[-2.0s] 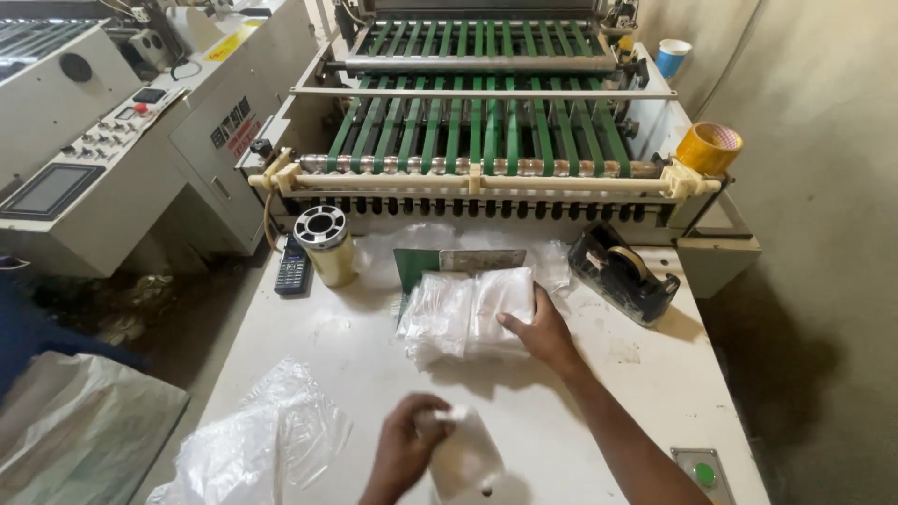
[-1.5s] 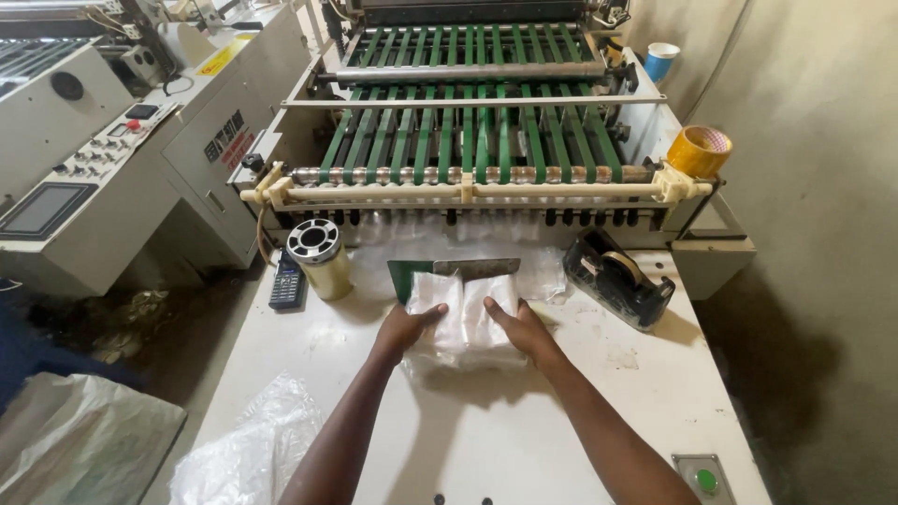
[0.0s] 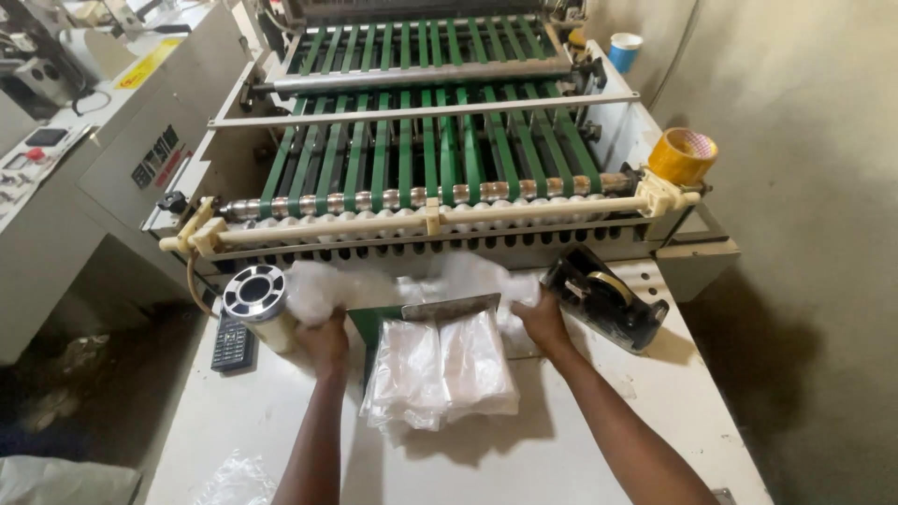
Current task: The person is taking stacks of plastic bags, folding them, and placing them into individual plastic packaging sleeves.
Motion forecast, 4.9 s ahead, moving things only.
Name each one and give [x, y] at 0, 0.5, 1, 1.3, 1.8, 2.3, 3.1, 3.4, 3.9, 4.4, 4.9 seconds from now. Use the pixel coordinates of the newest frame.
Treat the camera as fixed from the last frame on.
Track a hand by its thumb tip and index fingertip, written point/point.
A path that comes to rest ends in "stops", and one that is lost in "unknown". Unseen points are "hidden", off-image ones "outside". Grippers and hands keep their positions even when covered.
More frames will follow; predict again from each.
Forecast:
stack of clear plastic bags: [326, 290] outside outside outside outside outside outside outside outside outside outside
stack of clear plastic bags: [508, 292] [591, 403] stops
left hand: [343, 304]/[325, 300] outside outside outside outside outside outside outside outside outside outside
right hand: [512, 302]/[519, 283] outside/[557, 435] outside outside outside outside outside outside outside outside outside

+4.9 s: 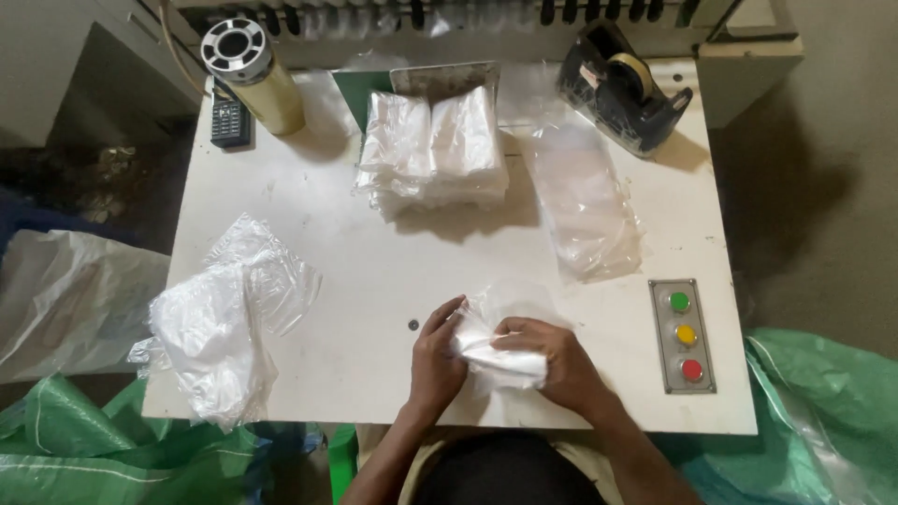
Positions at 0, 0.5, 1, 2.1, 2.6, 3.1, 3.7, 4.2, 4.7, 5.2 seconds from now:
stack of clear plastic bags: [501, 358] [460, 299] [439, 321] [358, 275] stops
stack of clear plastic bags: [584, 203] [584, 203] [584, 203] [574, 206] [511, 293] [489, 325] [482, 298] [503, 343] [504, 334] [626, 314]
clear plastic packaging sleeve: [502, 344] [461, 296] [439, 321] [358, 275] stops
clear plastic packaging sleeve: hidden hidden hidden hidden hidden hidden hidden hidden [191, 319] [511, 339]
left hand: [461, 342]/[469, 309] [495, 323]/[496, 321] [494, 359]/[501, 358] [400, 306]/[383, 286] [513, 297]/[516, 286] [475, 354]/[478, 352] [450, 333]/[430, 314] [408, 332]/[398, 310] [210, 348]/[208, 353] [465, 302]/[486, 322]
right hand: [496, 382]/[489, 341] [505, 333]/[497, 321] [480, 326]/[471, 330] [558, 205]/[590, 189] [524, 273]/[510, 287] [524, 355]/[520, 350] [483, 326]/[487, 324] [496, 347]/[494, 318] [508, 338]/[506, 325] [629, 327]/[636, 306]

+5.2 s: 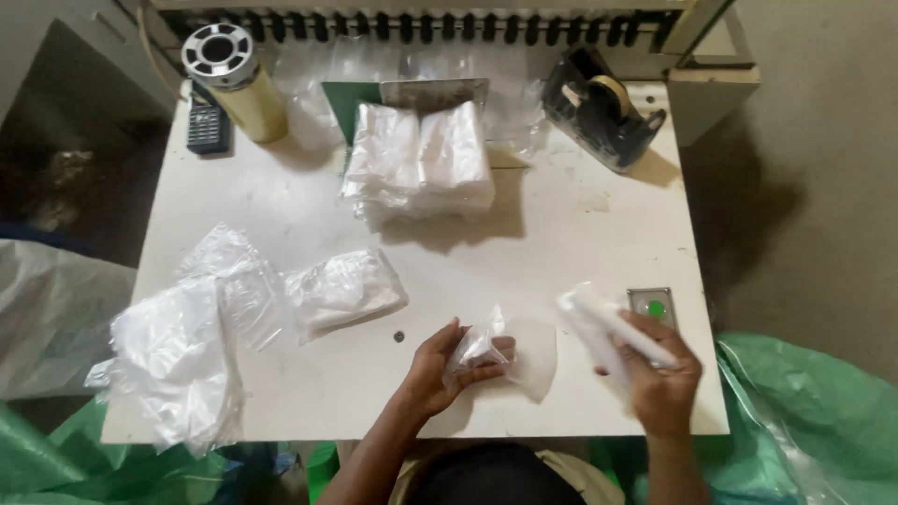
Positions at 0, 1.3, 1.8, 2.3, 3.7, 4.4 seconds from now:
stack of clear plastic bags: [612, 328] [533, 338] [507, 332] [475, 341] [472, 339] [490, 388]
clear plastic packaging sleeve: [502, 355] [528, 322] [493, 327] [475, 341] [477, 339] [490, 388]
left hand: [456, 318]/[477, 339] [487, 342]/[507, 319] [530, 363]/[528, 374] [530, 405]/[533, 401] [498, 370]/[508, 362] [480, 359]/[486, 363]
right hand: [616, 341]/[622, 320] [538, 348]/[525, 319] [510, 333]/[510, 336] [508, 353]/[485, 359] [555, 286]/[551, 262] [496, 360]/[496, 359]

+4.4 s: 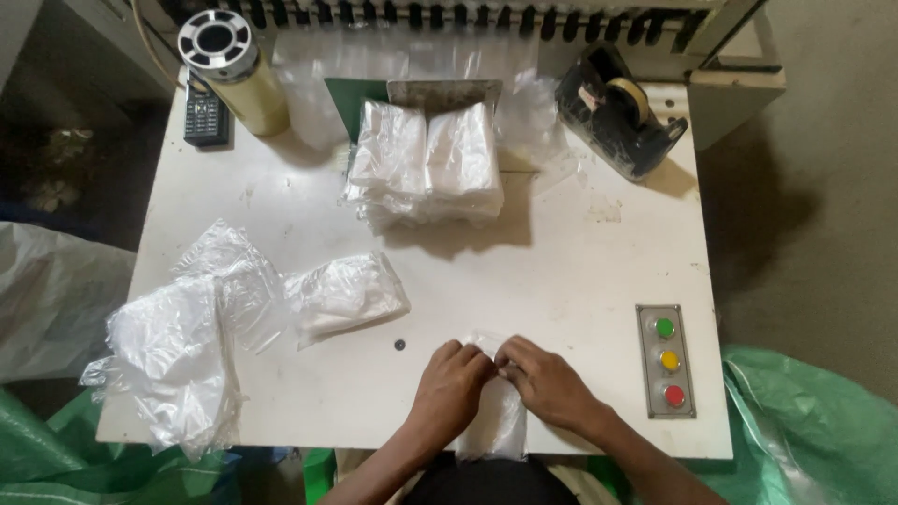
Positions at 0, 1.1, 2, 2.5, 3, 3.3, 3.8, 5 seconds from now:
stack of clear plastic bags: [347, 296] [347, 296] [347, 296] [347, 296] [474, 373] [478, 365] [468, 353] [417, 344]
stack of clear plastic bags: [491, 400] [431, 343] [467, 328] [524, 322] [558, 288] stops
clear plastic packaging sleeve: [347, 296] [347, 296] [347, 296] [347, 296] [474, 373] [478, 365] [468, 353] [416, 344]
clear plastic packaging sleeve: [491, 400] [431, 343] [467, 328] [524, 322] [558, 288] stops
left hand: [482, 369]/[488, 373] [419, 354]/[414, 361] [486, 347]/[488, 348] [429, 326]/[418, 300] [433, 344]/[432, 330] [528, 389]/[524, 352] [465, 349]/[463, 330] [406, 349]/[401, 358]
right hand: [498, 371]/[498, 369] [706, 117]/[688, 115] [504, 326]/[515, 337] [541, 325]/[554, 299] [492, 367]/[502, 327] [458, 386]/[462, 343] [464, 358]/[462, 331] [675, 134]/[659, 139]

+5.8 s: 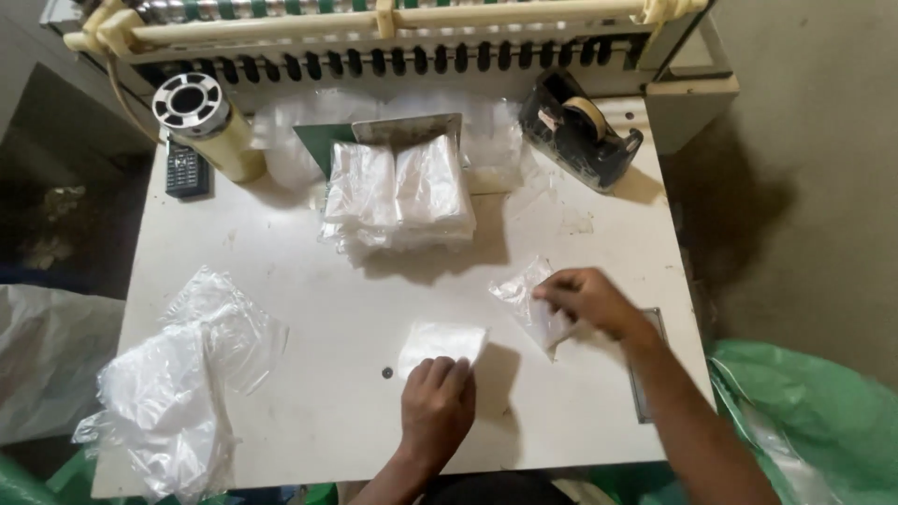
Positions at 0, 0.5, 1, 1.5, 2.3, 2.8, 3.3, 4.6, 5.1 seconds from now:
stack of clear plastic bags: [442, 353] [446, 384] [444, 405] [356, 204] [356, 189] stops
stack of clear plastic bags: [536, 304] [536, 304] [559, 346] [453, 195] [430, 181] stops
clear plastic packaging sleeve: [442, 353] [447, 383] [444, 404] [360, 202] hidden hidden hidden hidden hidden
clear plastic packaging sleeve: [536, 304] [536, 304] [559, 346] [453, 195] hidden hidden hidden hidden hidden
stack of clear plastic bags: hidden hidden [293, 132] [293, 132] [293, 132] [293, 132] [293, 132] [311, 120] [240, 154]
stack of clear plastic bags: hidden hidden [487, 128] [487, 128] [487, 128] [487, 128] [487, 128] [454, 119] [508, 161]
left hand: [463, 368]/[464, 370] [424, 378]/[416, 370] [416, 393]/[415, 390] [349, 208]/[330, 206] [311, 269]/[327, 270] [311, 272]/[326, 271] [307, 273]/[317, 269] [296, 109]/[306, 145] [241, 185]/[231, 179]
right hand: [542, 290]/[543, 297] [488, 371]/[484, 369] [552, 326]/[569, 314] [467, 206]/[490, 210] [534, 238]/[536, 238] [532, 240]/[533, 241] [530, 242]/[530, 242] [469, 143]/[491, 129] [544, 204]/[519, 196]

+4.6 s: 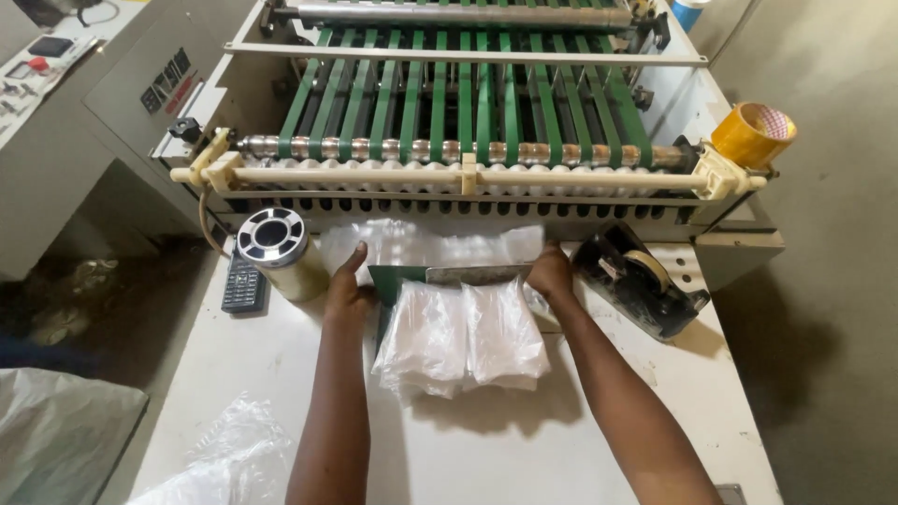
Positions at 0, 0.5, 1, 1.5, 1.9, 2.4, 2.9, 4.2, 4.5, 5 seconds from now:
stack of clear plastic bags: [376, 247] [315, 289] outside [534, 498] outside outside outside outside outside outside
stack of clear plastic bags: [505, 248] [571, 307] [608, 390] stops
left hand: [366, 239]/[362, 264] [308, 316]/[298, 308] outside outside outside outside outside outside outside outside
right hand: [518, 272]/[538, 259] [603, 351]/[576, 339] outside outside/[531, 495] outside outside outside outside outside outside

